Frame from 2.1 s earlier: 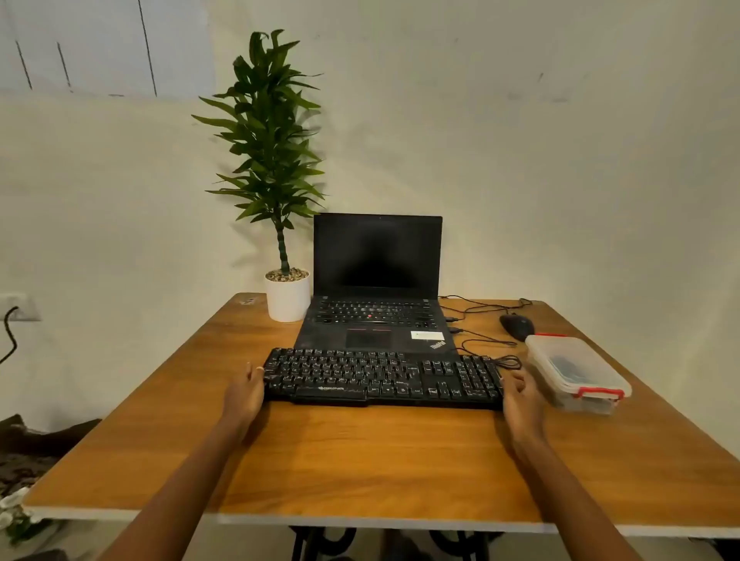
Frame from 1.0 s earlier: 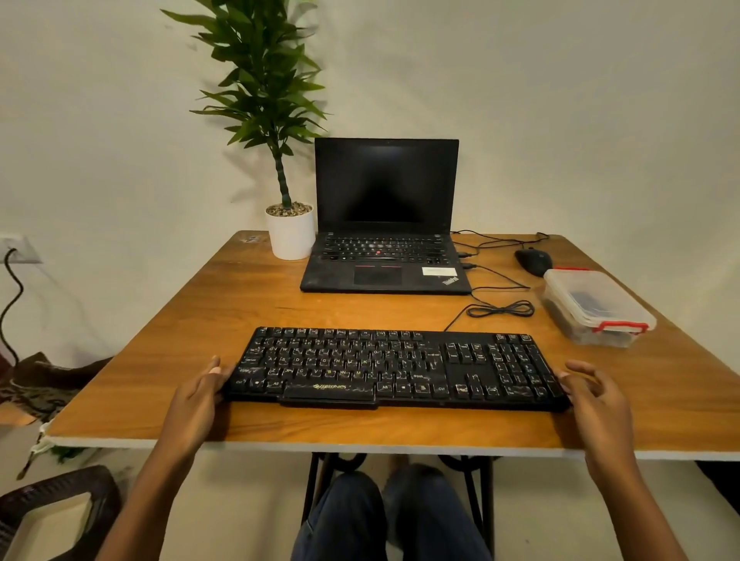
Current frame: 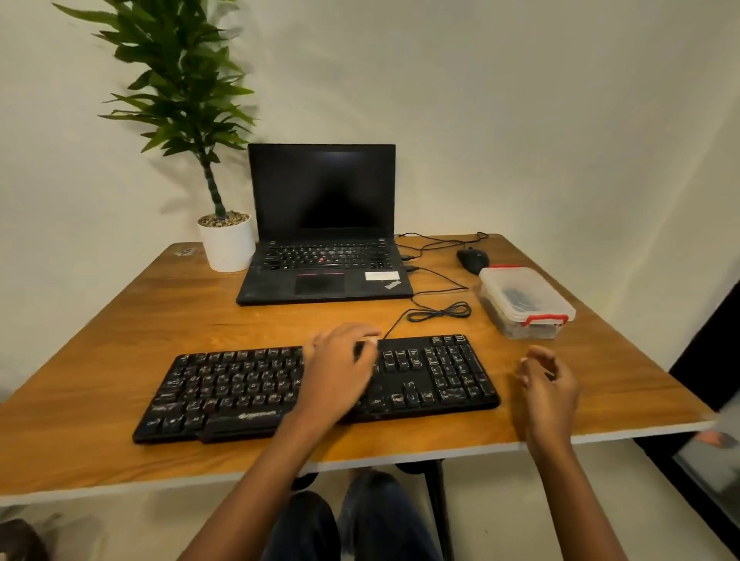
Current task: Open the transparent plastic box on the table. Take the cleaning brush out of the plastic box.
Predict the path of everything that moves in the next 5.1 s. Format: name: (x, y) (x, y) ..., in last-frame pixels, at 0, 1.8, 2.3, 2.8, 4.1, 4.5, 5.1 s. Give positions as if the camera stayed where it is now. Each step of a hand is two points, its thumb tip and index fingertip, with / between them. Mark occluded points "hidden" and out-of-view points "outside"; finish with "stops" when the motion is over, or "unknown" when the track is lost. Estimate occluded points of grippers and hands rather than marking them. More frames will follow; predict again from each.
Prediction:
clear plastic box with red latches: (523, 311) (535, 327) (530, 329) (531, 325) stops
clear plastic lid: (525, 293) (536, 305) (530, 309) (529, 302) (585, 324) stops
black cleaning brush: hidden hidden hidden hidden (529, 317) (529, 317) (530, 289)
left hand: (373, 333)/(384, 322) (526, 327)/(543, 313) (524, 331)/(542, 316) (526, 322)/(496, 285) (515, 330)/(504, 308) (515, 332)/(505, 309) (508, 301)/(513, 305)
right hand: (528, 355)/(528, 343) (528, 273)/(529, 277) (525, 271)/(531, 274) (515, 305)/(530, 302) (619, 324)/(619, 339) (550, 282)/(548, 281) (515, 296)/(530, 267)

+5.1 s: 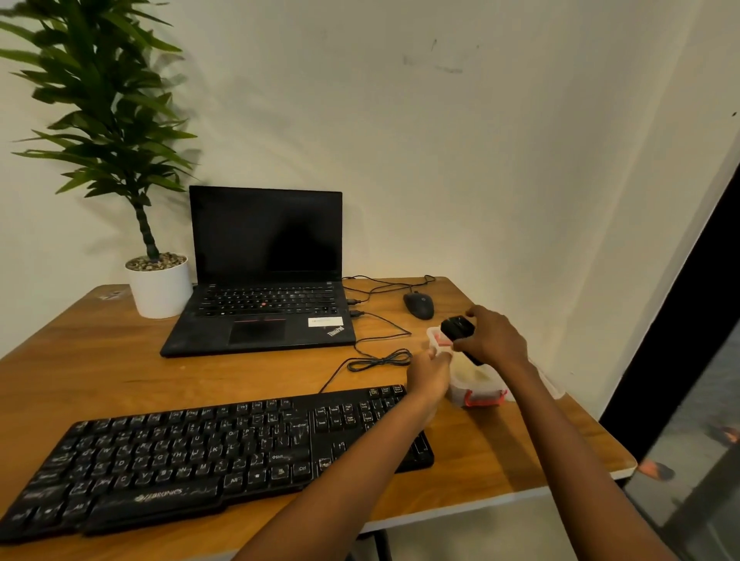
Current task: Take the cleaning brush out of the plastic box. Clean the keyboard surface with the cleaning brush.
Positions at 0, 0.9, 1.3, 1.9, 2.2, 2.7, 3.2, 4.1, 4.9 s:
black cleaning brush: (465, 338) (357, 455) (357, 465) (353, 467) (354, 467) (488, 453) (452, 413) (428, 404) (427, 394)
left hand: (444, 351)/(450, 353) (328, 437)/(335, 426) (342, 478)/(331, 423) (346, 498)/(338, 445) (351, 496)/(338, 442) (394, 483)/(389, 437) (374, 471)/(355, 444) (375, 471)/(358, 448) (376, 470)/(360, 448)
right hand: (451, 345)/(465, 315) (347, 451)/(356, 431) (354, 460)/(367, 441) (332, 472)/(369, 454) (334, 476)/(370, 451) (485, 432)/(480, 421) (432, 403)/(446, 389) (408, 396)/(419, 388) (413, 378)/(424, 369)

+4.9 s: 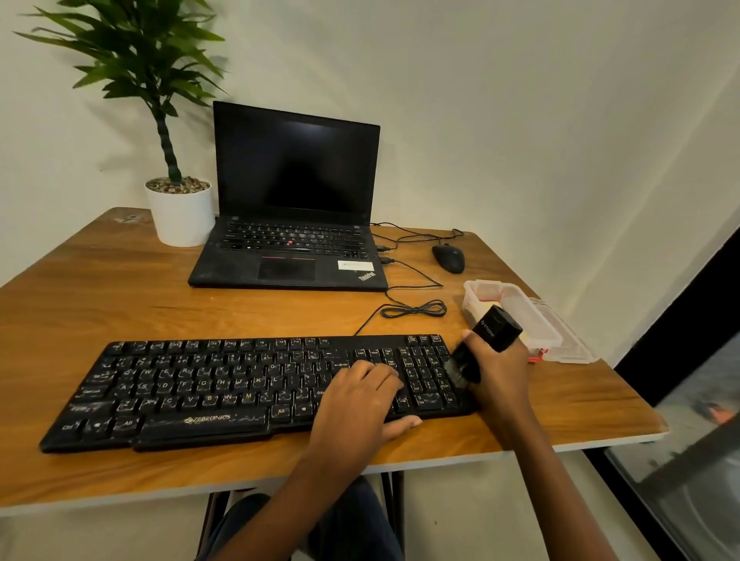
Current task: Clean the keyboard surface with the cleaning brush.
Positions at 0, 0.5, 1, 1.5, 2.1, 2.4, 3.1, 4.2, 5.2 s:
black cleaning brush: (482, 345) (477, 338) (467, 323) (459, 318) (456, 315) (470, 325) (468, 323) (456, 311) (438, 313)
right hand: (464, 328)/(478, 320) (458, 324)/(472, 315) (449, 312)/(459, 306) (439, 307)/(450, 303) (436, 304)/(447, 297) (451, 318)/(460, 312) (449, 314)/(459, 311) (437, 301)/(448, 291) (418, 300)/(426, 296)

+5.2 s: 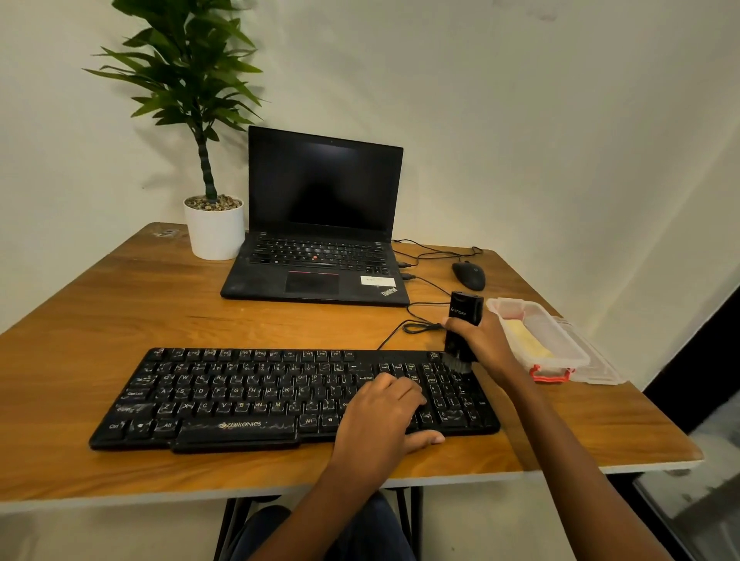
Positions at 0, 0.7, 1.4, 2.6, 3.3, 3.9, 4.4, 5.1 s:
black cleaning brush: (461, 330) (467, 331) (462, 324) (483, 352) (476, 346) (481, 362) (495, 376) (504, 377)
right hand: (441, 316)/(449, 312) (445, 318)/(453, 316) (444, 312)/(454, 309) (462, 338)/(470, 331) (453, 336)/(465, 327) (457, 349)/(468, 348) (473, 357)/(482, 355) (477, 366)/(491, 358)

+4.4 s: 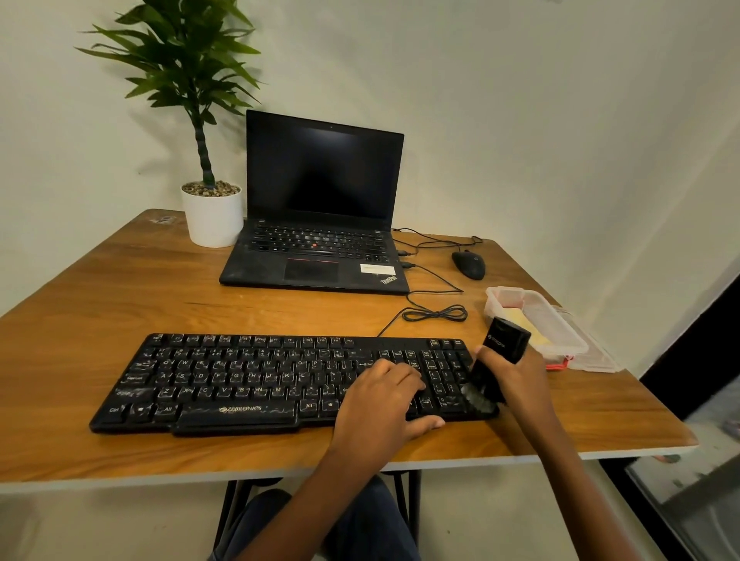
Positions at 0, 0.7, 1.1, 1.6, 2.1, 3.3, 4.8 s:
black cleaning brush: (495, 362) (503, 364) (481, 328) (516, 383) (449, 305) (432, 312) (456, 322)
right hand: (472, 344)/(482, 342) (477, 352)/(490, 345) (460, 316)/(469, 312) (490, 368)/(501, 367) (430, 294)/(440, 290) (411, 315)/(413, 302) (433, 319)/(447, 317)

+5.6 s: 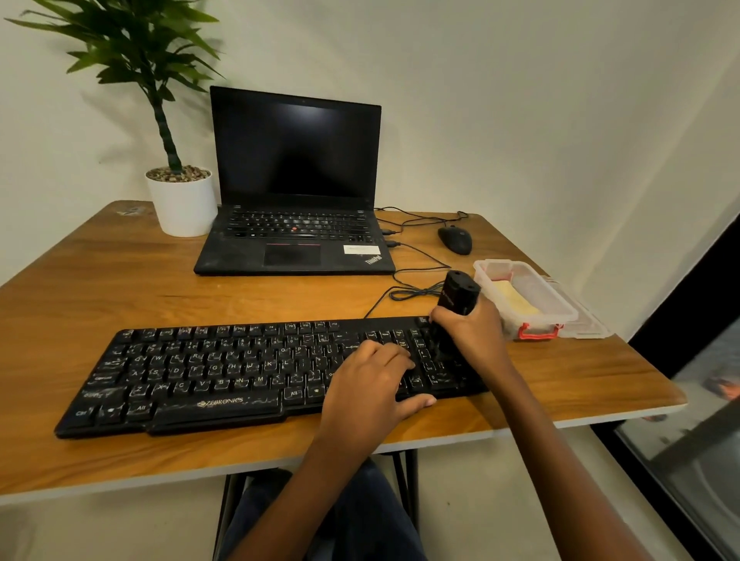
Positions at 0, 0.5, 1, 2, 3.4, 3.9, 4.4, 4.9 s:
black cleaning brush: (453, 307) (467, 326) (465, 316) (467, 349) (460, 324) (443, 298) (433, 291) (441, 314)
right hand: (428, 308)/(438, 307) (441, 315)/(449, 307) (440, 307)/(454, 303) (438, 338)/(450, 331) (432, 321)/(443, 314) (419, 292)/(431, 291) (412, 278)/(423, 278) (421, 302)/(431, 303)

